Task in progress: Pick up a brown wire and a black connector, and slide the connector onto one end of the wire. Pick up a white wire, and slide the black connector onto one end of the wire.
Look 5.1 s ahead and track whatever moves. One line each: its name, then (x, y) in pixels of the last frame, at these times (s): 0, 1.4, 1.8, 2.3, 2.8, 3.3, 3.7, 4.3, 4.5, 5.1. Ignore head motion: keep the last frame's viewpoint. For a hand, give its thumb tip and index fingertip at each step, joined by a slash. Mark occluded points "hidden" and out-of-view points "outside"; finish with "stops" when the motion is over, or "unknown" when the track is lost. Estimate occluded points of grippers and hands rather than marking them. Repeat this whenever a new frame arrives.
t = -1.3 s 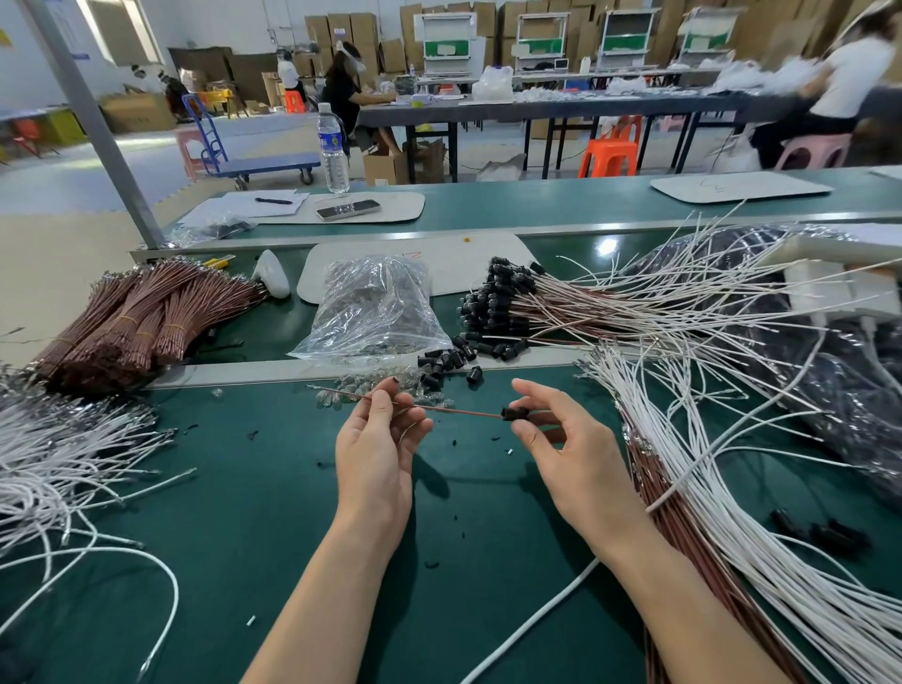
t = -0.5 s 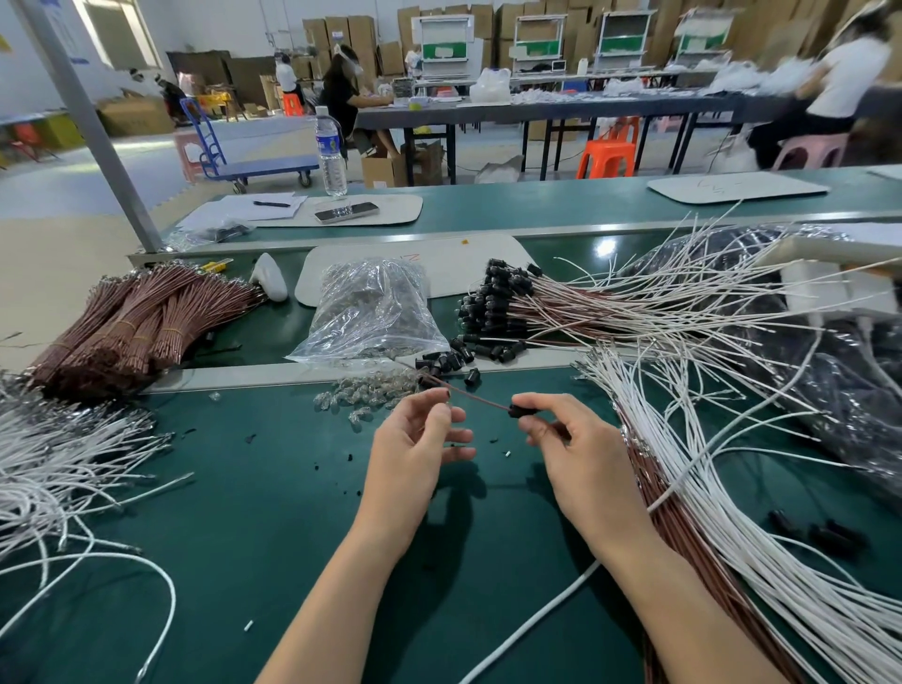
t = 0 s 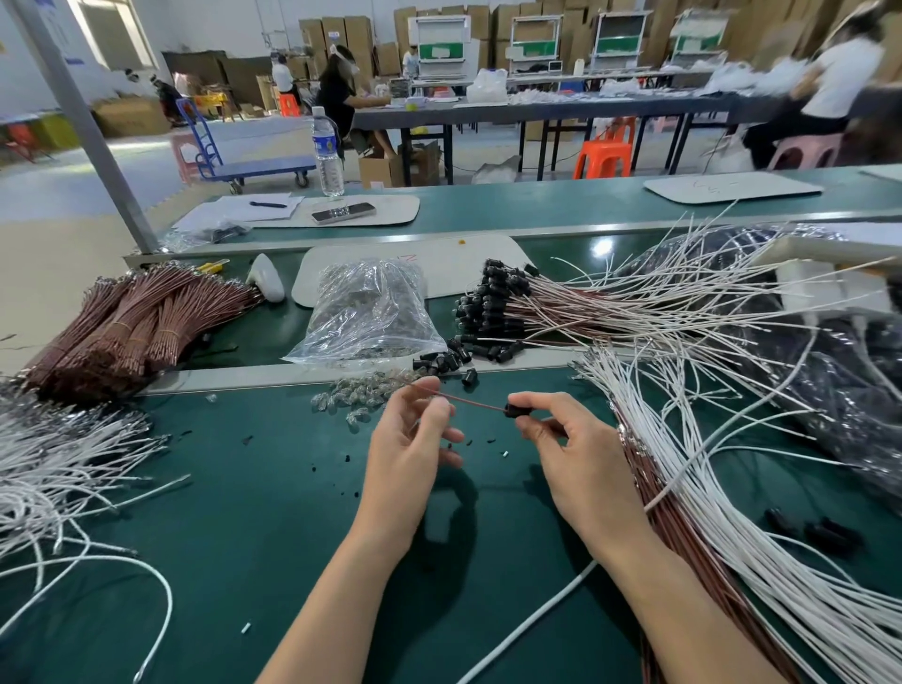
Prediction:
brown wire: (454, 398) (675, 307) (681, 308) (691, 304) (707, 295) (700, 312) hidden hidden hidden (510, 392)
black connector: (517, 410) (721, 342) (720, 342) (731, 343) (746, 347) (735, 352) (780, 359) (635, 360) (630, 366) (567, 395)
white wire: hidden hidden hidden hidden (664, 317) (573, 327) (613, 453) (435, 460) (432, 461) (363, 435)
left hand: (440, 403)/(444, 386) (659, 417)/(664, 416) (645, 419)/(672, 416) (685, 412)/(695, 404) (638, 232)/(648, 239) (487, 233)/(498, 237) (460, 390)/(465, 386) (558, 494)/(559, 456) (554, 486)/(541, 481) (449, 420)/(453, 422)
right hand: (520, 425)/(508, 403) (715, 352)/(725, 332) (714, 356)/(724, 335) (726, 352)/(735, 334) (738, 352)/(741, 332) (731, 358)/(737, 341) (783, 363)/(791, 346) (631, 373)/(633, 350) (625, 376)/(627, 346) (562, 408)/(563, 367)

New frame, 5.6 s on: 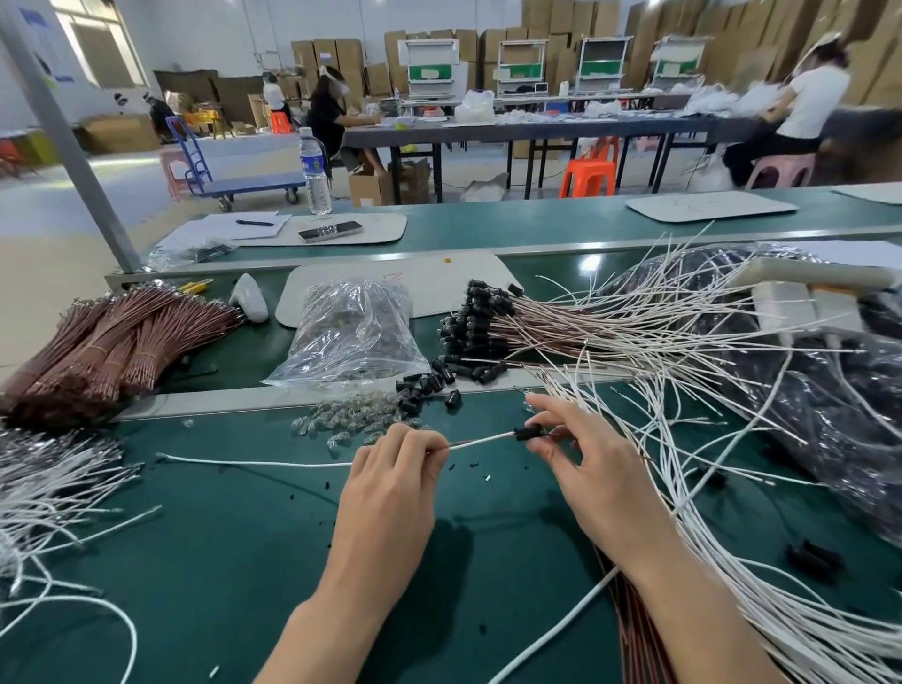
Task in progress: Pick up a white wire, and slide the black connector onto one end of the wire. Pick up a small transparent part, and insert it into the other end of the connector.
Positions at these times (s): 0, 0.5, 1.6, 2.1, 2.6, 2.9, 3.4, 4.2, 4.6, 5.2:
brown wire: (513, 435) (536, 455) (516, 434) (515, 426) (522, 431) (523, 434) (503, 432) (578, 425) (567, 431) (568, 434)
black connector: (530, 432) (488, 460) (454, 442) (452, 440) (460, 446) (458, 446) (425, 440) (500, 434) (486, 447) (491, 447)
white wire: (338, 464) (353, 469) (420, 454) (439, 444) (483, 437) (504, 430) (546, 414) (592, 424) (581, 427) (576, 418)
left hand: (436, 452)/(438, 453) (455, 459)/(452, 458) (444, 455)/(446, 445) (439, 458)/(445, 446) (450, 461)/(453, 454) (450, 460)/(452, 453) (412, 450)/(414, 442) (460, 464)/(458, 444) (454, 450)/(464, 450) (458, 455)/(465, 468)
right hand: (532, 448)/(523, 399) (491, 475)/(478, 436) (583, 401)/(568, 408) (604, 394)/(603, 382) (655, 383)/(649, 378) (678, 382)/(685, 374) (739, 409)/(759, 395) (510, 421)/(492, 410) (500, 428)/(479, 420) (504, 426)/(483, 423)

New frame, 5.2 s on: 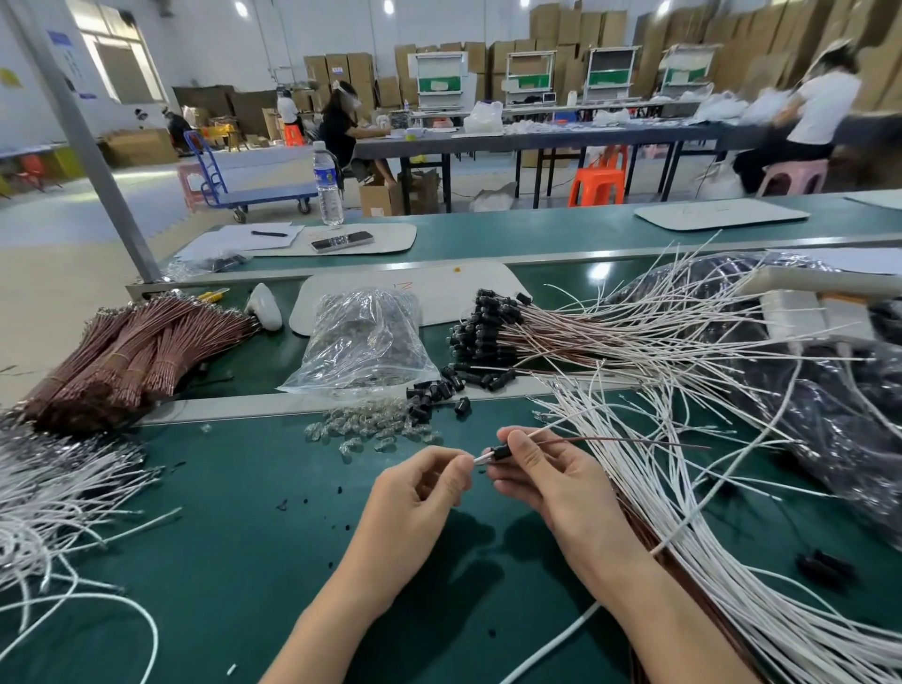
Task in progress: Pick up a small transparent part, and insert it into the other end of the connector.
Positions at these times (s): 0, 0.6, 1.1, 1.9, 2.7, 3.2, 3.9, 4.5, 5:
brown wire: (578, 440) (566, 425) (566, 414) (544, 417) (564, 423) (560, 427) (558, 433) (555, 430) (553, 424)
white wire: (585, 424) (570, 416) (568, 407) (548, 411) (564, 411) (560, 418) (558, 424) (555, 425) (552, 417)
left hand: (469, 460)/(476, 473) (475, 466)/(480, 479) (465, 462)/(477, 477) (476, 477)/(477, 486) stops
right hand: (515, 432)/(494, 430) (480, 468)/(479, 440) (488, 455)/(491, 428) (474, 461)/(482, 432) (485, 462)/(490, 431) (480, 465)/(486, 438) (481, 461)/(472, 463) (479, 465)/(471, 468) (479, 465)/(474, 476)

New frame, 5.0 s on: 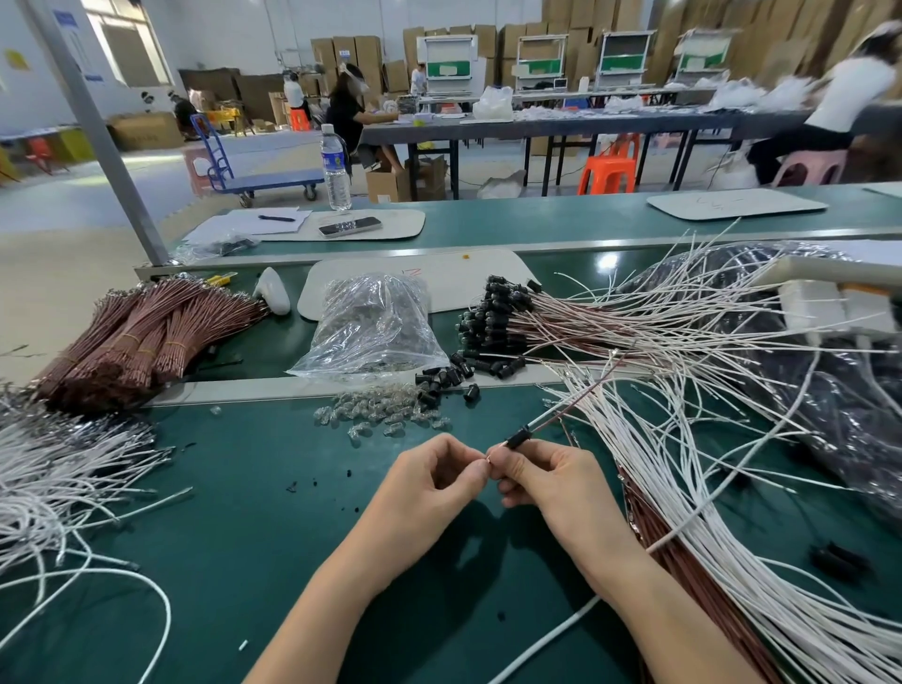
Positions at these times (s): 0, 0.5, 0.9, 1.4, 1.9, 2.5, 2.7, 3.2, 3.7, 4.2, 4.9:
brown wire: (564, 412) (571, 418) (586, 418) stops
black connector: (517, 439) (523, 439) (539, 429) stops
white wire: (564, 405) (568, 409) (582, 404) stops
left hand: (485, 463)/(484, 474) (472, 451)/(476, 455) (399, 433)/(393, 429) (399, 427)/(378, 434) (386, 420)/(380, 412) (477, 443)/(491, 427) (482, 444)/(493, 435) stops
right hand: (489, 451)/(483, 463) (492, 448)/(485, 456) (510, 435)/(494, 441) (511, 433)/(498, 439) (513, 431)/(499, 437) (514, 429)/(502, 438) (515, 427)/(500, 439) (515, 428)/(499, 435) (515, 429)/(499, 437) (513, 433)/(498, 433) (511, 430)/(492, 430)

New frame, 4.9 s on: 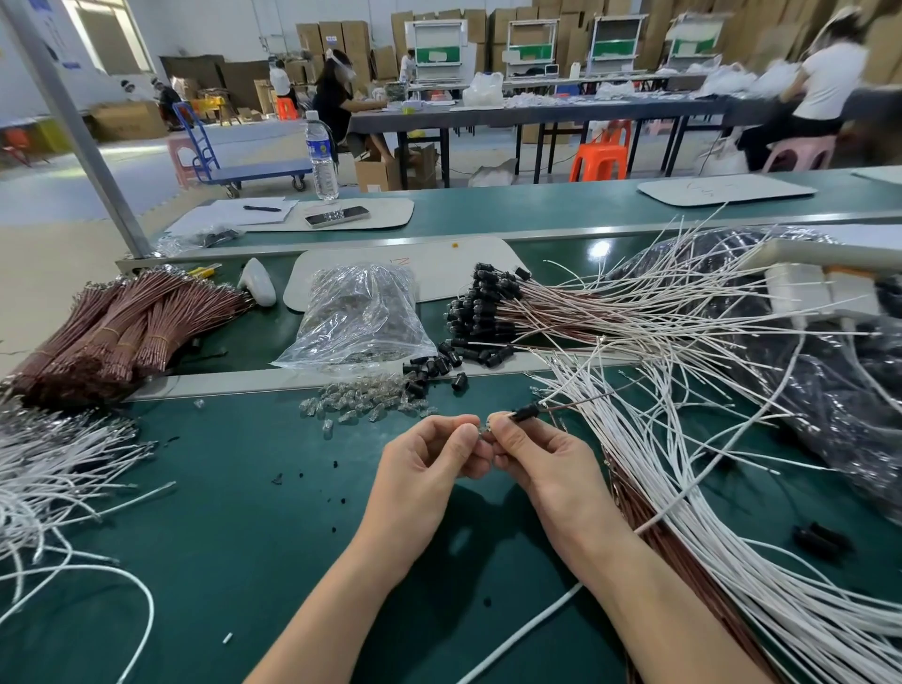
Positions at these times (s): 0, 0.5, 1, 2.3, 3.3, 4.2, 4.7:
brown wire: (571, 403) (569, 411) (564, 413) (564, 406) (551, 423) (564, 422) (561, 419)
black connector: (524, 413) (527, 415) (520, 418) (511, 411) (479, 426) (454, 429) (453, 428)
white wire: (567, 386) (568, 390) (564, 395) (560, 388) (565, 402) (570, 419) (568, 416)
small transparent part: (482, 432) (481, 428) (478, 432) (468, 428) (461, 428) hidden hidden
left hand: (469, 432)/(480, 426) (488, 443)/(483, 419) (486, 446)/(487, 430) (476, 436)/(475, 427) (471, 437)/(480, 419) (475, 425)/(453, 454) (471, 428)/(467, 449)
right hand: (495, 417)/(477, 418) (497, 420)/(482, 424) (493, 422)/(472, 428) (531, 394)/(492, 407) (493, 414)/(472, 415) (491, 425)/(488, 422) (498, 419)/(490, 419)

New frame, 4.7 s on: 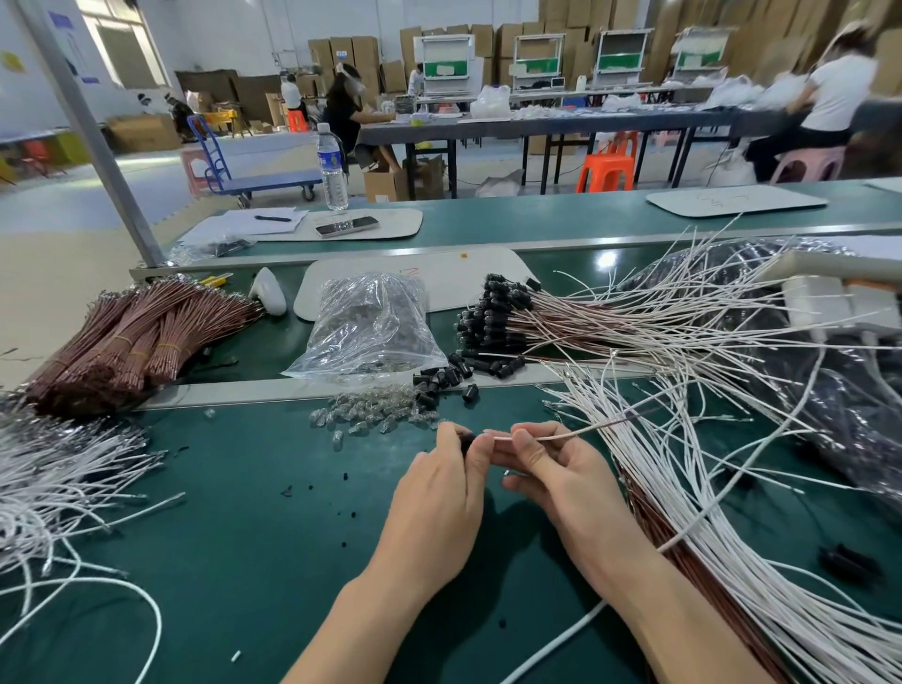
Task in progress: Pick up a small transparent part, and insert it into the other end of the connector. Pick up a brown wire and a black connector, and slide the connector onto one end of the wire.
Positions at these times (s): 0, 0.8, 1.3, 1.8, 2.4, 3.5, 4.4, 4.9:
brown wire: (578, 433) (590, 446) (594, 450) (566, 424) (546, 286) hidden hidden hidden
black connector: (467, 441) (462, 443) (462, 444) (456, 420) (412, 303) hidden hidden hidden
white wire: (585, 430) (590, 441) (594, 446) (566, 423) (546, 284) hidden hidden hidden
brown wire: hidden hidden hidden hidden hidden (624, 500) (385, 415) (335, 420)
left hand: (486, 442)/(481, 463) (491, 439)/(479, 445) (477, 443)/(467, 471) (445, 413)/(477, 426) (399, 301)/(416, 301) (587, 503)/(584, 508) (332, 406)/(354, 410) (345, 410)/(361, 408)
right hand: (513, 432)/(504, 432) (496, 435)/(479, 432) (495, 440)/(473, 434) (531, 419)/(510, 406) (636, 283)/(610, 273) (650, 399)/(637, 377) (457, 418)/(443, 424) (466, 394)/(466, 378)

